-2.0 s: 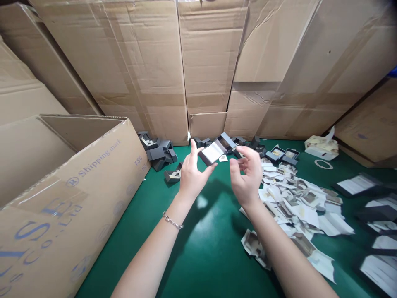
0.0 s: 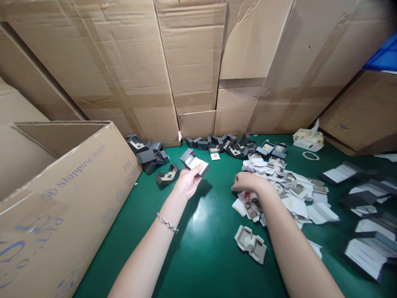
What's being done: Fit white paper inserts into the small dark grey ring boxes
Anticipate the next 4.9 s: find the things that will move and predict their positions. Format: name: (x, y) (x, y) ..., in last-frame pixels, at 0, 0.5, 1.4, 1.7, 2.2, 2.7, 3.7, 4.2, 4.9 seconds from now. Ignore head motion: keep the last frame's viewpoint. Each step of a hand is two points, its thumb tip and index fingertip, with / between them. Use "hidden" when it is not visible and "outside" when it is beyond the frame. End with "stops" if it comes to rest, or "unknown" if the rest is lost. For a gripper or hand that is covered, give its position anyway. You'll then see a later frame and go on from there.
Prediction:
dark grey ring box with white lining: (194, 163) (190, 161) (185, 160) (187, 159) (198, 164) (203, 166) (208, 172) (210, 171) (215, 175)
small white paper insert: (215, 155) (215, 155) (215, 155) (216, 156) (220, 152) (216, 153) (207, 166) (207, 163) (212, 166)
unfolded white paper insert: (239, 206) (222, 175) (212, 173) stops
left hand: (202, 165)/(199, 160) (197, 162)/(196, 159) (191, 158)/(190, 157) (193, 159)/(193, 157) (204, 167)/(204, 163) (209, 169)/(210, 163) (215, 179)/(215, 171) (217, 180)/(218, 172) (223, 183)/(223, 177)
right hand: (235, 191)/(235, 191) (221, 171)/(219, 169) (210, 159)/(210, 157) (216, 161)/(215, 160) (223, 152)/(221, 149) (217, 156)/(215, 152) (210, 162)/(205, 165) (213, 162)/(211, 163) (214, 163)/(212, 159)

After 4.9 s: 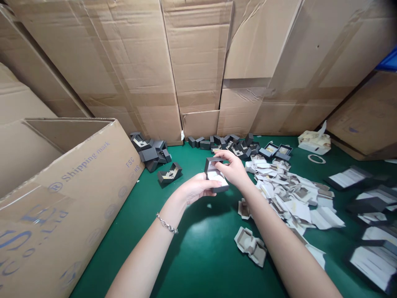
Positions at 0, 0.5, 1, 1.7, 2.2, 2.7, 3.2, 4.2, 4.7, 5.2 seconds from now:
dark grey ring box with white lining: (216, 175) (216, 174) (212, 175) (210, 176) (203, 170) (199, 167) (202, 167) (202, 167) (200, 170) (200, 169)
small white paper insert: (213, 166) (213, 167) (210, 170) (208, 172) (202, 168) (198, 166) (202, 165) (202, 164) (200, 164) (198, 165)
left hand: (224, 183)/(224, 177) (219, 177)/(220, 173) (222, 174)/(222, 171) (223, 178)/(218, 172) (217, 170)/(213, 165) (213, 165)/(208, 166) (210, 165)/(208, 165) (207, 162)/(208, 164) (205, 164)/(201, 161) (204, 165)/(199, 154)
right hand: (216, 163)/(213, 159) (219, 162)/(212, 158) (215, 165)/(208, 162) (211, 167)/(205, 165) (210, 165)/(209, 153) (206, 170)/(207, 173) (201, 176)/(212, 186) (205, 175)/(213, 184) stops

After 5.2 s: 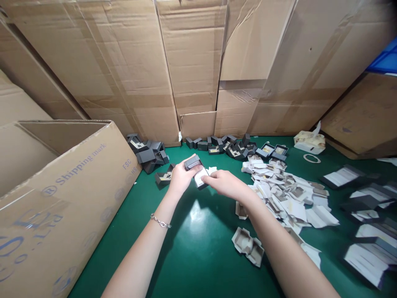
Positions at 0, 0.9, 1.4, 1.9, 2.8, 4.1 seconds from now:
dark grey ring box: (164, 177) (164, 177) (165, 175) (173, 169) (189, 163) (194, 161)
left hand: (202, 166)/(196, 155) (166, 184)/(159, 164) (166, 184)/(160, 171) (176, 174)/(172, 166) (187, 171)/(184, 159) (192, 169)/(187, 157)

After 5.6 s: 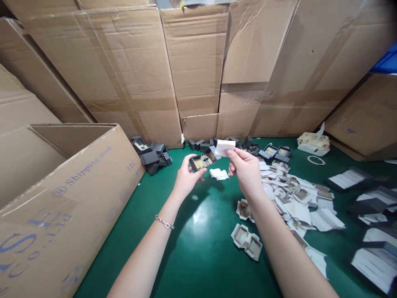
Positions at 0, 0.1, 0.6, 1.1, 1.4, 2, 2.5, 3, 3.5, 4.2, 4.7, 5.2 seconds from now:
dark grey ring box: (202, 161) (202, 161) (214, 177) (207, 173) (205, 165) (208, 169) (208, 168) (204, 169) (206, 173) (209, 173) (209, 174) (214, 175)
small white paper insert: (225, 148) (225, 148) (210, 155) (210, 157) (213, 163) (208, 167) (207, 170) (202, 171) (205, 173) (206, 172) (208, 171) (212, 173)
left hand: (206, 168)/(197, 157) (207, 167)/(197, 158) (214, 170)/(213, 169) (216, 178)/(209, 164) (214, 176)/(205, 159) (205, 164)/(206, 156) (198, 161)/(206, 155) (209, 174)/(205, 161) (208, 181)/(206, 165) (208, 182)/(208, 165) (210, 181)/(208, 164) (211, 184)/(213, 163)
right hand: (228, 149)/(224, 149) (227, 150)/(223, 150) (220, 160)/(211, 156) (217, 160)/(209, 154) (218, 163)/(215, 153) (215, 166)/(209, 164) (215, 168)/(208, 167) (210, 170)/(204, 170) (213, 169)/(210, 171) (210, 171)/(210, 174) (213, 168)/(216, 169) (214, 167)/(214, 163)

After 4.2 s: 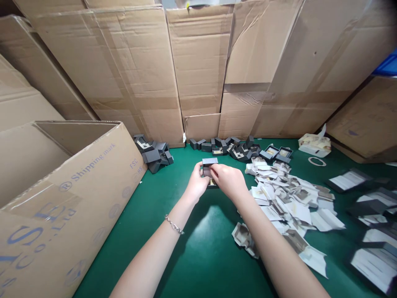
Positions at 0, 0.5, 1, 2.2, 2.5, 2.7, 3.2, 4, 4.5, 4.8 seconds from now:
dark grey ring box: (211, 172) (211, 172) (216, 174) (201, 174) (202, 179) (200, 181) (198, 182) (201, 190) stops
small white paper insert: (208, 171) (210, 170) (214, 172) (203, 175) (202, 179) (201, 180) (199, 181) hidden hidden hidden
folded white paper tray insert: (245, 209) (245, 209) (245, 209) (245, 209) (245, 209) (245, 209) (247, 207) (214, 167) (215, 170) (219, 170)
left hand: (210, 181)/(210, 164) (212, 180)/(210, 163) (213, 182)/(215, 163) (203, 170)/(203, 168) (201, 173)/(202, 174) (198, 175)/(199, 176) (196, 177)/(194, 178) (213, 168)/(214, 163) (211, 163)/(215, 162) (211, 167)/(219, 160)
right hand: (212, 169)/(212, 173) (215, 167)/(218, 168) (216, 166)/(216, 162) unknown

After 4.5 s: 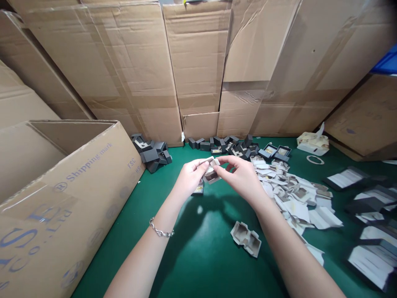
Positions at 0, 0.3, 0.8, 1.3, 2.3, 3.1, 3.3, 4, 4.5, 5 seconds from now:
left hand: (210, 162)/(213, 161) (210, 166)/(217, 159) (213, 168)/(217, 161) (208, 166)/(211, 169) (205, 164)/(208, 159) (210, 170)/(211, 172) (207, 164)/(206, 168) (207, 165)/(205, 165) (215, 172)/(214, 161) (210, 171)/(210, 162)
right hand: (216, 166)/(213, 163) (216, 167)/(214, 163) (222, 163)/(219, 169) (220, 164)/(218, 170) (221, 165)/(227, 174) (215, 168)/(224, 176) (227, 155)/(222, 161) (221, 166)/(214, 169) (222, 167)/(219, 173) (214, 171)/(208, 167)

